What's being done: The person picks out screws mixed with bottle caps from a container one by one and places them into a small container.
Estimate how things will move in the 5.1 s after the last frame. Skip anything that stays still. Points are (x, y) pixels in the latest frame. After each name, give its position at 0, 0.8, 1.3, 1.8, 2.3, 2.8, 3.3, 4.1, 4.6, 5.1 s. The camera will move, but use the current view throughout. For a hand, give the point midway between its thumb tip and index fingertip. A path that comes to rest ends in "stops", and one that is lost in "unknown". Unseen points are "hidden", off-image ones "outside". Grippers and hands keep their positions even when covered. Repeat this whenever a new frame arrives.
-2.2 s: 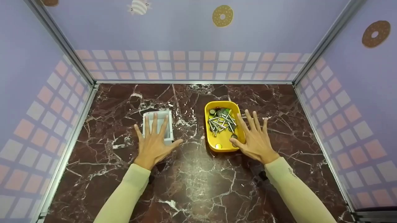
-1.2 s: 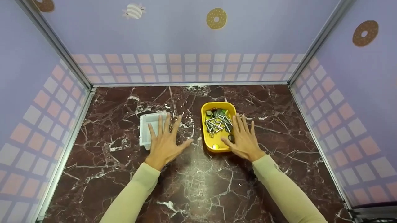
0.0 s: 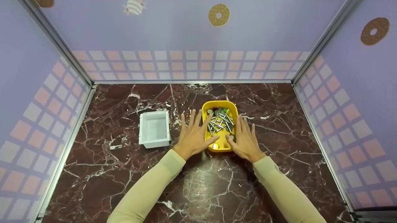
silver screw: hidden hidden hidden hidden hidden hidden (219, 122) (199, 114) (178, 111) (162, 112)
left hand: (213, 122) (221, 120) (219, 122) (216, 121) (217, 122) (218, 122) (214, 121) (195, 112) (176, 107) (159, 110)

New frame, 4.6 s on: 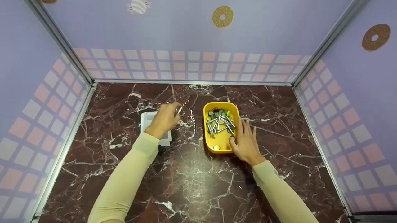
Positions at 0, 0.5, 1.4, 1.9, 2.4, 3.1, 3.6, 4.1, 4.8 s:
silver screw: (179, 111) (163, 112) (166, 132) stops
left hand: (177, 108) (161, 110) (158, 119) (168, 109) (194, 110) (218, 116) (222, 119) stops

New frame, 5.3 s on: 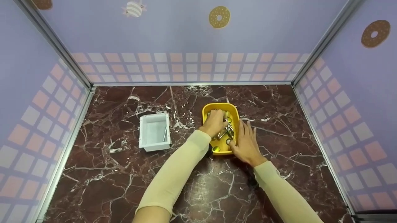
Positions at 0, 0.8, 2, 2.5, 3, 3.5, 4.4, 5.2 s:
silver screw: (225, 118) (221, 115) (197, 112) (178, 111) (163, 115) (157, 120) (162, 134) (162, 134)
left hand: (223, 119) (219, 113) (195, 109) (176, 109) (160, 112) (156, 119) (154, 121) (174, 110)

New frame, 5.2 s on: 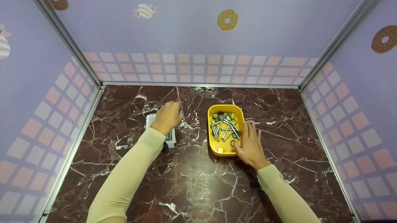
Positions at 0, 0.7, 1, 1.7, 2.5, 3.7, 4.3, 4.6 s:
left hand: (180, 110) (212, 113) (222, 118) (227, 122) (228, 123) (224, 125) (223, 123) (222, 122)

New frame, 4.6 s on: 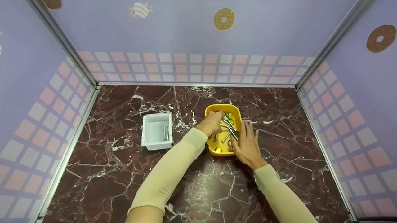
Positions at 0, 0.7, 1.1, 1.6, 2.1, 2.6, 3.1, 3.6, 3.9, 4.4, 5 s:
silver screw: (221, 121) (216, 121) (205, 120) (193, 118) (178, 117) (168, 116) (162, 119) (161, 122) (161, 124) (161, 126) (162, 129)
left hand: (219, 122) (214, 120) (205, 118) (192, 117) (178, 116) (166, 115) (161, 119) (159, 121) (159, 123) stops

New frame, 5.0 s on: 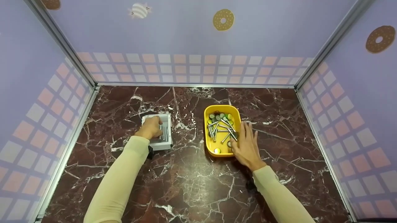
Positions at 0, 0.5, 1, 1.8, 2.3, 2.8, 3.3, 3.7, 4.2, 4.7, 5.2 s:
left hand: (158, 126) (159, 121) (165, 115) (195, 115) (212, 117) (219, 122) (220, 120) (219, 121) (218, 125) (216, 126) (214, 121)

